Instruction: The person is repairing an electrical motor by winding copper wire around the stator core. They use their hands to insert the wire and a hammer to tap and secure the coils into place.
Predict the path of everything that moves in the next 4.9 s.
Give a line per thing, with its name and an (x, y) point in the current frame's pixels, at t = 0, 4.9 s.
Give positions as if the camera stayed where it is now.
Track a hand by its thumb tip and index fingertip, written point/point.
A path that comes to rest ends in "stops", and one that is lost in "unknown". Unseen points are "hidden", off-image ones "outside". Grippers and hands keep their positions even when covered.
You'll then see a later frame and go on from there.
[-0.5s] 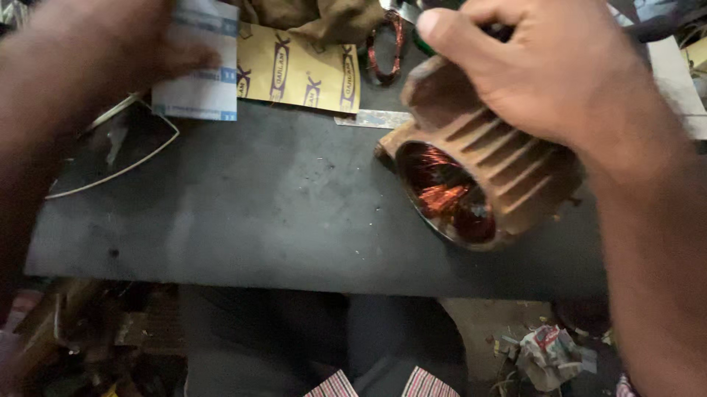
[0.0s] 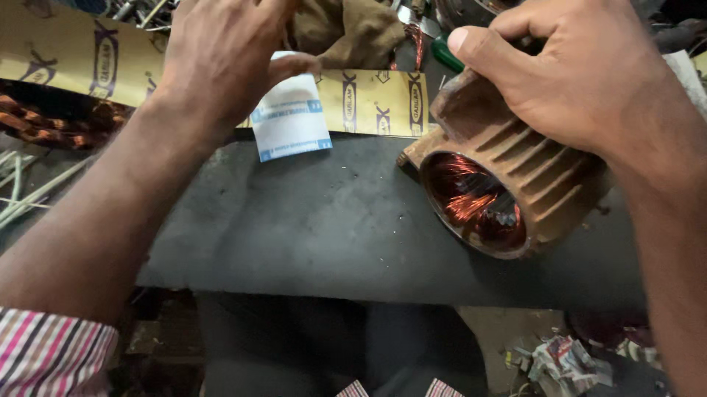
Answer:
left hand: (311, 64)/(286, 6) (525, 275)/(426, 192)

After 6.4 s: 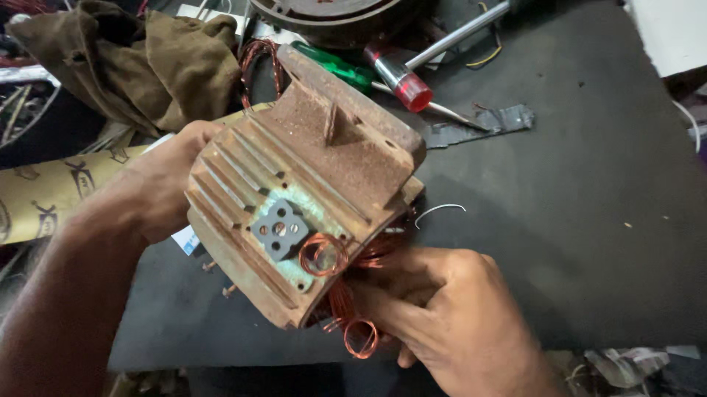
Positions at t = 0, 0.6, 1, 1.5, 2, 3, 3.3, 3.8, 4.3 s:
rusty finned motor housing with copper windings: (304, 196) (304, 209) (297, 194) (299, 211) (288, 207) (305, 205) (317, 207) (309, 206) (293, 212)
left hand: (251, 171)/(253, 190) (258, 181)/(255, 181) (253, 183)/(251, 155) (254, 189)/(258, 173) (239, 194)/(241, 167) (255, 199)/(261, 187) (270, 198)/(286, 187) (264, 187)/(274, 197) (244, 198)/(248, 215)
right hand: (356, 291)/(353, 293) (377, 310)/(378, 334) (381, 302)/(374, 274) (402, 315)/(390, 290) (361, 293)/(356, 259) (366, 276)/(377, 261) (386, 287)/(402, 293) (370, 294)/(374, 256) (368, 292)/(356, 265)

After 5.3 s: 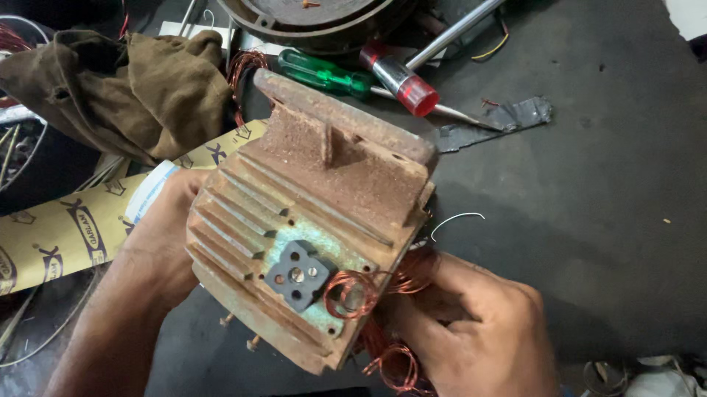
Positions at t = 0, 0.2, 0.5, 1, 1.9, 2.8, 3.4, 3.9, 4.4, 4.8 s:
rusty finned motor housing with copper windings: (309, 226) (309, 230) (308, 225) (309, 232) (311, 246) (307, 226) (307, 220) (310, 245) (300, 230) (307, 236)
left hand: (254, 209)/(263, 223) (264, 222)/(270, 220) (263, 215)/(270, 226) (261, 215)/(270, 228) (259, 233)/(266, 233) (261, 216)/(277, 213) (259, 211)/(273, 207) (256, 216)/(266, 217) (248, 209)/(262, 198) (255, 218)/(267, 227)
right hand: (396, 306)/(382, 271) (382, 305)/(368, 247) (376, 308)/(379, 256) (384, 303)/(375, 266) (405, 303)/(396, 261) (395, 297)/(387, 272) (401, 327)/(390, 291) (420, 342)/(401, 303) (393, 304)/(387, 276) (397, 311)/(383, 264)

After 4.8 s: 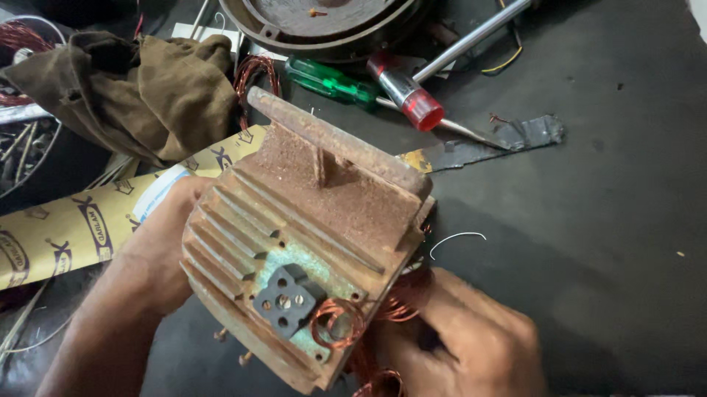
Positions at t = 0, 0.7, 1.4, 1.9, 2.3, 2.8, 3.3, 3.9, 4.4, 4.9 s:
rusty finned motor housing with copper windings: (304, 245) (309, 236) (264, 266) (321, 226) (322, 231) (320, 220) (302, 236) (240, 328) (247, 312) (255, 301)
left hand: (254, 223)/(266, 232) (262, 233)/(263, 235) (307, 392)/(262, 319) outside/(448, 315) (392, 389)/(348, 319) (281, 365)/(260, 361) (374, 392)/(360, 316) (317, 343)/(385, 353) (296, 342)/(363, 344) (335, 340)/(395, 332)
right hand: (389, 327)/(378, 279) (399, 336)/(380, 308) outside/(352, 244) (296, 99)/(307, 107) (315, 108)/(304, 143) (326, 107)/(327, 145) (296, 127)/(337, 151) (152, 309)/(186, 236) (155, 290)/(202, 223) (151, 274)/(208, 212)

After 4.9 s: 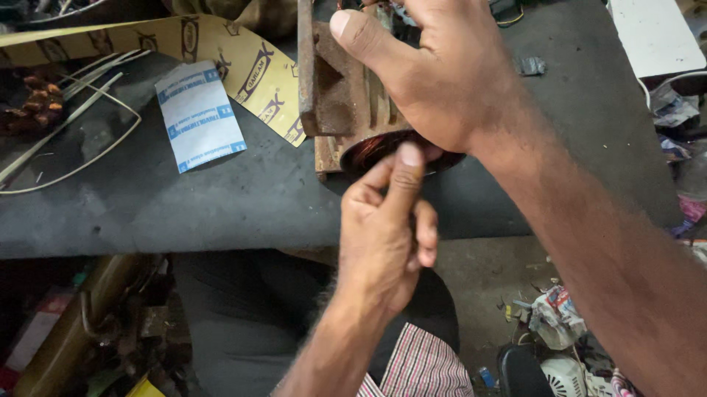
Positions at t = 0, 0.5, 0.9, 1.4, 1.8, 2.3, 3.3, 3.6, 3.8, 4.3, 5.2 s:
rusty finned motor housing with copper windings: (378, 94) (380, 92) (388, 83) (383, 88) (379, 92) (378, 86) (385, 80) (381, 72) (390, 90) (378, 77) (398, 96)
left hand: (409, 153)/(441, 166) (400, 151)/(435, 192) (460, 178)/(430, 153) (496, 207)/(425, 136) (482, 234)/(422, 169) (411, 155)/(435, 188) (305, 148)/(277, 106) (312, 45)/outside (385, 39)/outside (576, 48)/outside (421, 165)/(426, 99)
right hand: (345, 30)/(362, 23) (360, 23)/(373, 10) (363, 5)/outside unknown

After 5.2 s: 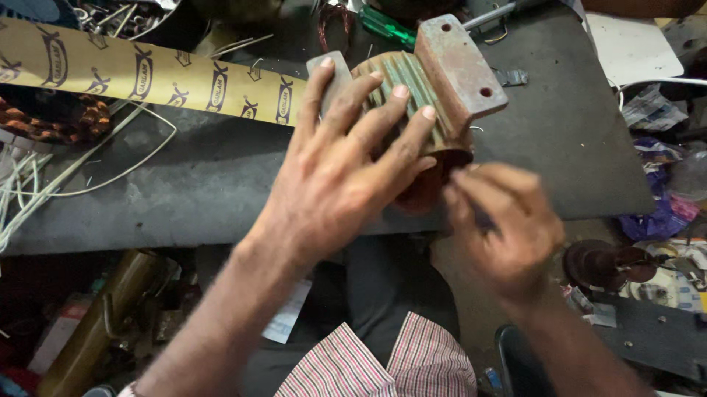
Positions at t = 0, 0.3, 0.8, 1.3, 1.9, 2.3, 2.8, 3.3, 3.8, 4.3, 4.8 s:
left hand: (423, 166)/(426, 112) (418, 165)/(423, 110) (410, 167)/(425, 108) (383, 191)/(428, 112) (388, 182)/(434, 111) (367, 188)/(403, 115) (361, 189)/(397, 118) (384, 199)/(424, 113) (377, 173)/(424, 111) (378, 177)/(417, 113) (403, 225)/(402, 194)
right hand: (439, 189)/(453, 176) (437, 181)/(459, 169) (418, 191)/(427, 168) (408, 202)/(416, 183) (422, 221)/(417, 202) (415, 226)/(416, 201) (391, 215)/(402, 195) (411, 198)/(423, 189) (425, 188)/(475, 152) (417, 171)/(462, 146) (410, 227)/(412, 203)

